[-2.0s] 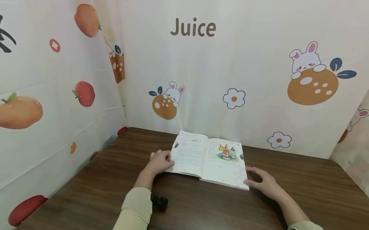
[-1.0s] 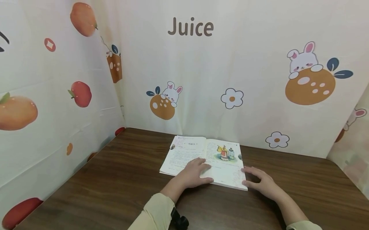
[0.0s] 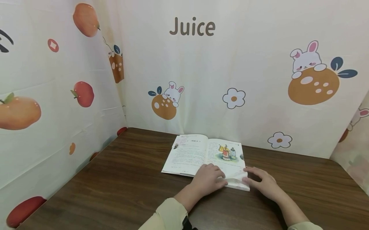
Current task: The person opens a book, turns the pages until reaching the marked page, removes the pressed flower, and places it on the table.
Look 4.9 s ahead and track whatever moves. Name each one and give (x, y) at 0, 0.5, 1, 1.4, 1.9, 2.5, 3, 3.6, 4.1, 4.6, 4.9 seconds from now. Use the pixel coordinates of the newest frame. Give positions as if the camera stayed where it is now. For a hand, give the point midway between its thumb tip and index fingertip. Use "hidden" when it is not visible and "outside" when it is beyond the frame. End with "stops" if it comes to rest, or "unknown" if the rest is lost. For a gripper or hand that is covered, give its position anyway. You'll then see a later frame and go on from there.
left hand: (227, 182) (242, 179) (239, 166) (216, 150) (181, 145) (164, 161) (163, 169) (180, 161) (207, 168) (216, 174) (217, 176)

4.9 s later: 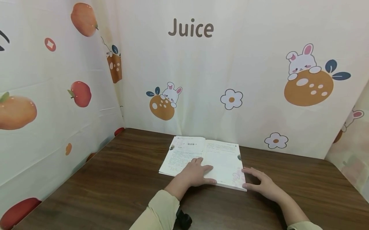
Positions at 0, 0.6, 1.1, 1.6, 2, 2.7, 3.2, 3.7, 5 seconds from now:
left hand: (215, 176) (218, 179) (225, 180) (227, 165) (199, 147) (166, 155) (174, 159) (166, 165) (223, 177)

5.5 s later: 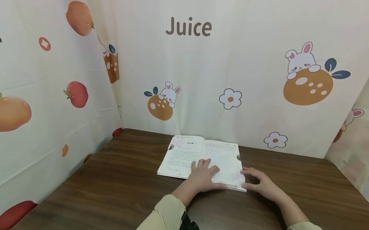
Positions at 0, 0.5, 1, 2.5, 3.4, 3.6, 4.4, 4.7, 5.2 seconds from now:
left hand: (224, 179) (227, 181) (218, 164) (165, 167) (175, 158) (199, 158) (214, 173) (215, 175) (216, 177)
right hand: (242, 179) (246, 169) (247, 169) (244, 174) (243, 176) (243, 176) (243, 175) (243, 178) (242, 180)

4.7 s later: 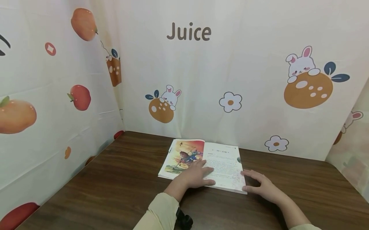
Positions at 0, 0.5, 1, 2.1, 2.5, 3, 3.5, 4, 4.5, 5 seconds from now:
left hand: (215, 177) (216, 180) (219, 181) (209, 155) (186, 147) (168, 159) (164, 167) (168, 163) (207, 168) (213, 176)

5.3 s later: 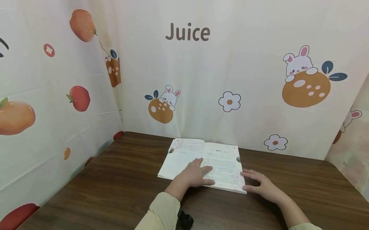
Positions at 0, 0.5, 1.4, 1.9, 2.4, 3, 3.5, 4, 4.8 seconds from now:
left hand: (214, 177) (216, 179) (225, 182) (213, 159) (191, 145) (171, 154) (163, 171) (169, 166) (205, 171)
right hand: (243, 181) (241, 179) (247, 172) (246, 172) unknown

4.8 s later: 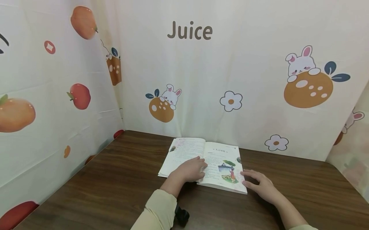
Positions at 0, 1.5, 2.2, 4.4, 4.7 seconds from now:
left hand: (206, 171) (215, 177) (226, 182) (175, 165) (204, 171)
right hand: (242, 179) (242, 179) (247, 170) (241, 178) (242, 178)

